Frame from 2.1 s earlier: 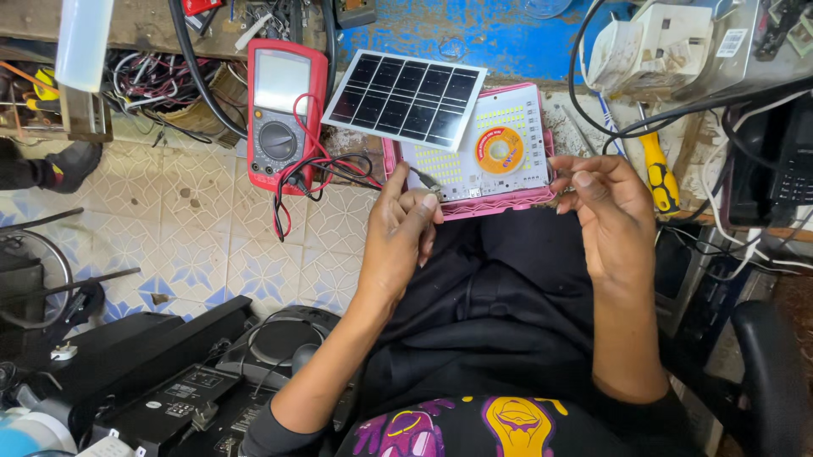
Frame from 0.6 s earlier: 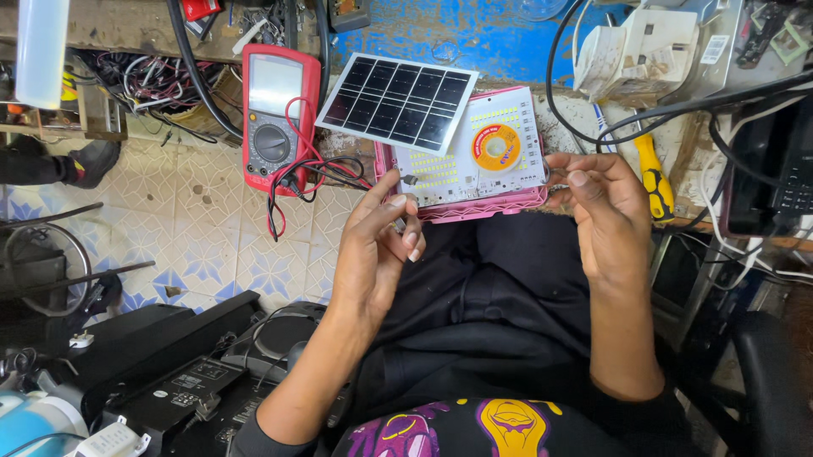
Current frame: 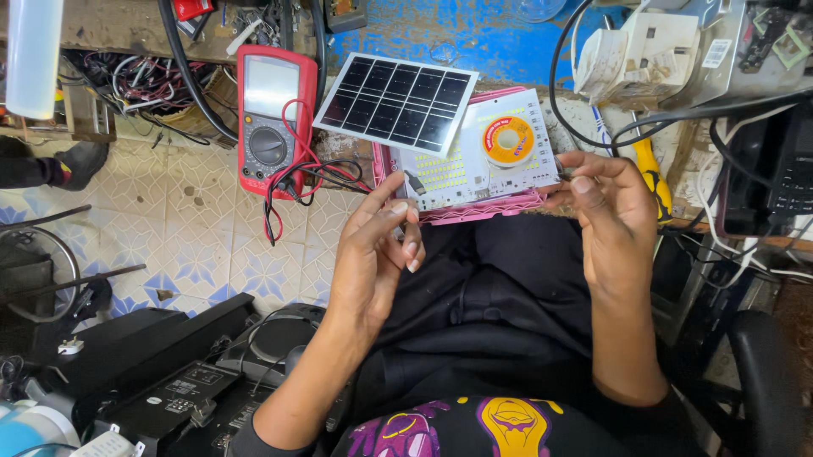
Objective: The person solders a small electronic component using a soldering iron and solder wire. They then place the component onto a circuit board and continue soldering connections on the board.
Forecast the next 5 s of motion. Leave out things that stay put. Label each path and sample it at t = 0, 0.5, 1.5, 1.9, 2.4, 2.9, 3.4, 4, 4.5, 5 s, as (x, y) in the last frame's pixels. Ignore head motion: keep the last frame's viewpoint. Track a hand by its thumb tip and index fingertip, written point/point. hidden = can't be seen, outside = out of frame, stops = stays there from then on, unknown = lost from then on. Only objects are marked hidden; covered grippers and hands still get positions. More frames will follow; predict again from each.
white LED circuit board: (478, 152) (486, 159) (462, 150) stops
small round metal component with thin wire: (400, 234) (397, 235) (381, 196) hidden hidden hidden hidden hidden hidden hidden
left hand: (403, 209)/(403, 175) (418, 223)/(406, 179) (396, 196)/(399, 174) (398, 195)/(403, 186) (402, 196)/(405, 192) (401, 196)/(405, 197) (401, 197)/(405, 197) (401, 197)/(404, 201) (401, 199)/(403, 202) (402, 190)/(402, 199)
right hand: (579, 181)/(583, 172) (578, 196)/(581, 198) (432, 199)/(417, 177) (430, 190)/(413, 169) (425, 182)/(413, 167) (420, 189)/(423, 192) (416, 189)/(414, 193) stops

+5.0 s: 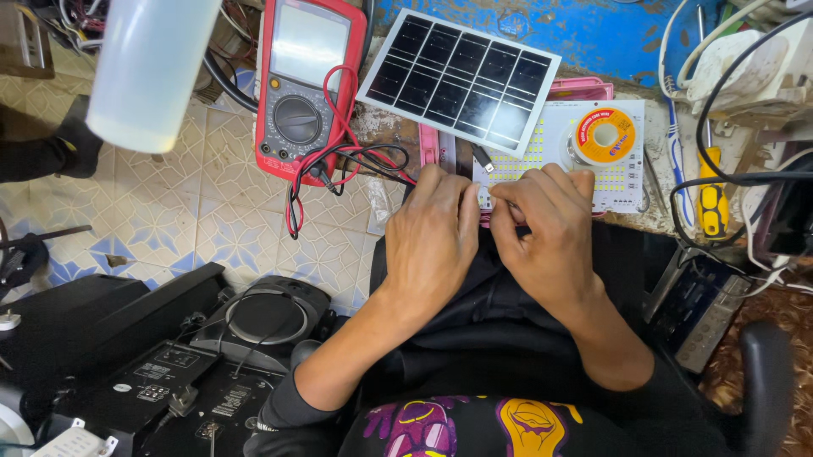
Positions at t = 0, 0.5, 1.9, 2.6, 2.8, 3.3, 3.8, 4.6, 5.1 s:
black USB cable plug: (483, 157) (483, 157) (483, 157) (486, 152) (487, 153) hidden hidden (502, 169) (495, 185)
left hand: (476, 189)/(469, 197) (476, 189)/(468, 197) (474, 191)/(469, 195) (514, 187)/(482, 145) (507, 180)/(483, 146) (505, 176)/(483, 154) (506, 169)/(487, 155) (524, 194)/(518, 195) (490, 219)/(491, 215)
right hand: (498, 190)/(493, 197) (497, 190)/(494, 194) (508, 193)/(502, 194) (561, 195)/(550, 183) (560, 195)/(550, 183) (561, 195)/(546, 182) (562, 194)/(547, 181) (574, 194)/(559, 183) (580, 199)/(563, 187)

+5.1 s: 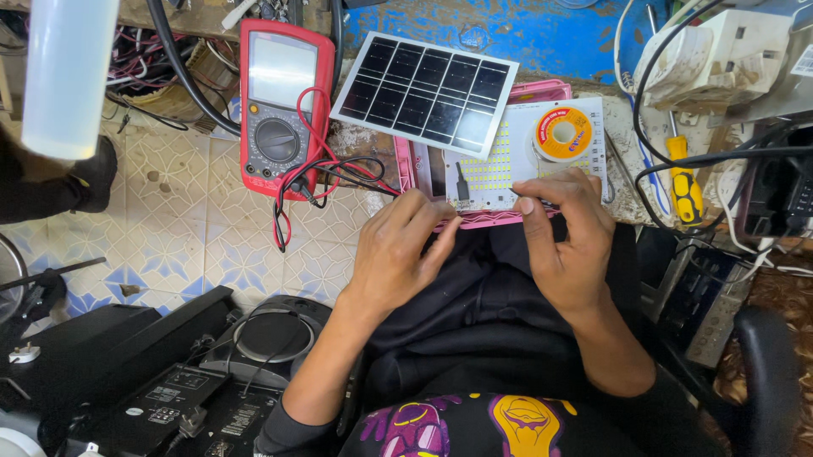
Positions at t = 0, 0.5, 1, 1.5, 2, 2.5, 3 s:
small round metal component with thin wire: hidden hidden (416, 242) (481, 269) (506, 279) (500, 283) (491, 271)
left hand: (456, 219)/(456, 215) (459, 226)/(449, 207) (430, 240)/(433, 242) (499, 267)/(508, 265) (529, 270)/(537, 270) (532, 276)/(536, 275) (518, 266)/(518, 271)
right hand: (531, 193)/(515, 184) (537, 194)/(524, 185) (659, 244)/(665, 240) (608, 201)/(608, 203) (571, 276)/(581, 252) (540, 275)/(540, 272) (531, 168)/(561, 113)

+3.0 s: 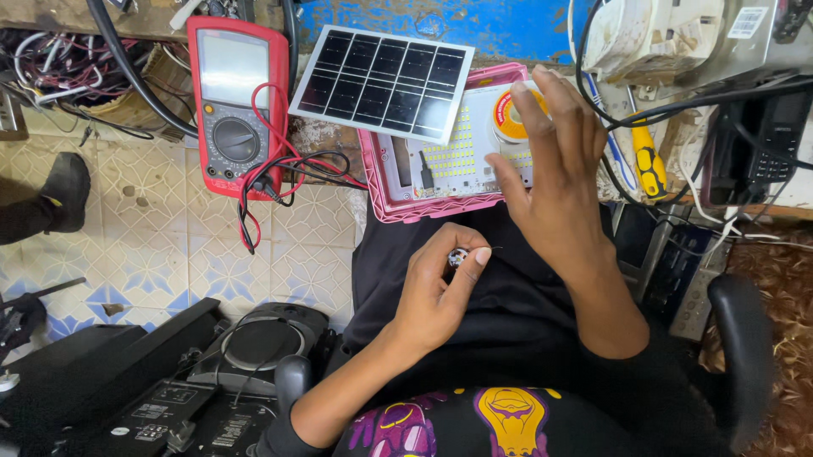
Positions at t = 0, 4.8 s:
orange solder wire spool: (518, 114) (529, 141)
small round metal component with thin wire: (457, 258) (465, 235)
left hand: (483, 250)/(485, 256) (487, 221)/(488, 227)
right hand: (492, 153)/(512, 94) (709, 279)/(737, 281)

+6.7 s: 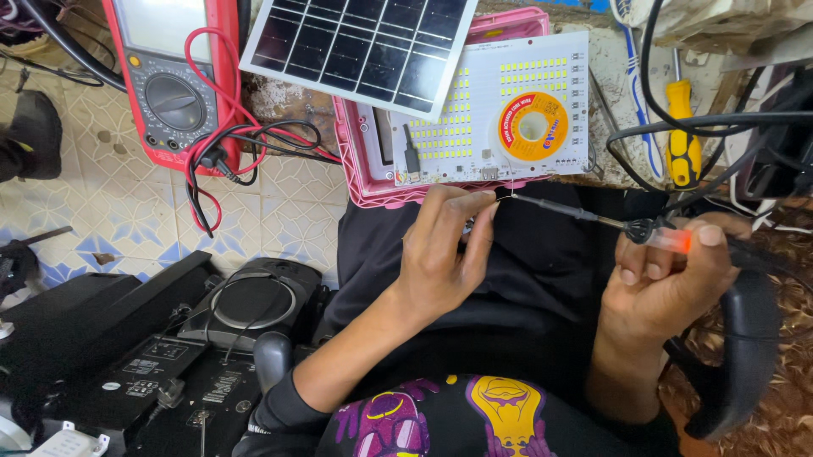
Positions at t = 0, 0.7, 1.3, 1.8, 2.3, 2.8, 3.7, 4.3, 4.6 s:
soldering iron with glowing handle: (650, 234) (649, 233) (649, 232) (652, 236) (662, 246) stops
small round metal component with thin wire: (467, 226) (467, 226) (467, 226) (468, 235) (464, 244) hidden hidden hidden hidden
left hand: (488, 208)/(488, 197) (487, 208)/(487, 196) (487, 207)/(487, 195) (491, 215)/(488, 202) (489, 229)/(489, 216) (493, 240)/(490, 227) stops
right hand: (709, 231)/(681, 263) (709, 230)/(695, 233) (707, 233)/(709, 217) (707, 235)/(690, 236) (715, 245)/(709, 239) (717, 249)/(698, 254) stops

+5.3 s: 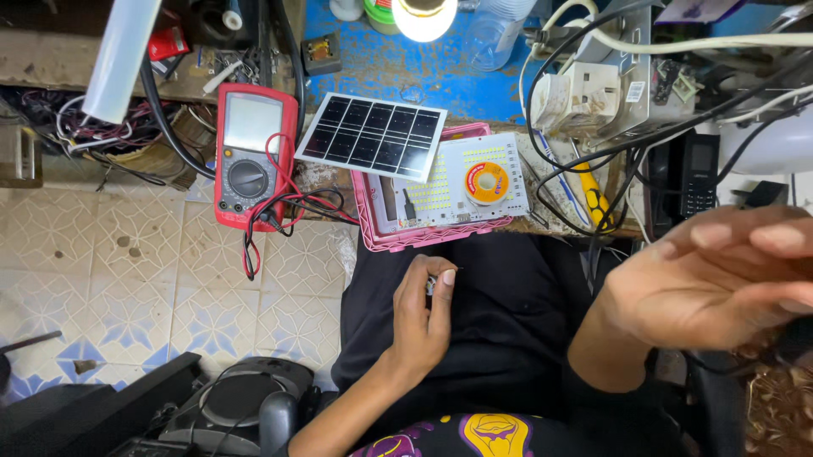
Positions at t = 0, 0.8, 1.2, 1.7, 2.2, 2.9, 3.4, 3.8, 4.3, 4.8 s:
soldering iron with glowing handle: (562, 261) (509, 259) (495, 239) (505, 203) (522, 197) (495, 223) (517, 221) (532, 209) (537, 207) (504, 215)
small round metal component with thin wire: (431, 286) (417, 296) (416, 285) (415, 271) (424, 264) (401, 262) (417, 265) (437, 280) (414, 272) (407, 277)
left hand: (444, 275)/(453, 275) (431, 285)/(441, 280) (429, 287)/(437, 282) (428, 270)/(431, 254) (425, 272)/(435, 248) (407, 266)/(403, 255) (432, 270)/(424, 246) (450, 287)/(456, 254) (427, 271)/(445, 275) (435, 265)/(448, 263)
right hand: (806, 305)/(773, 242) (461, 305)/(455, 307) (438, 290)/(441, 289) (451, 269)/(452, 262) (460, 262)/(468, 254) (452, 276)/(445, 278) (461, 287)/(459, 282) (466, 273)/(469, 267) (474, 265)/(480, 259) (464, 271)/(459, 262)

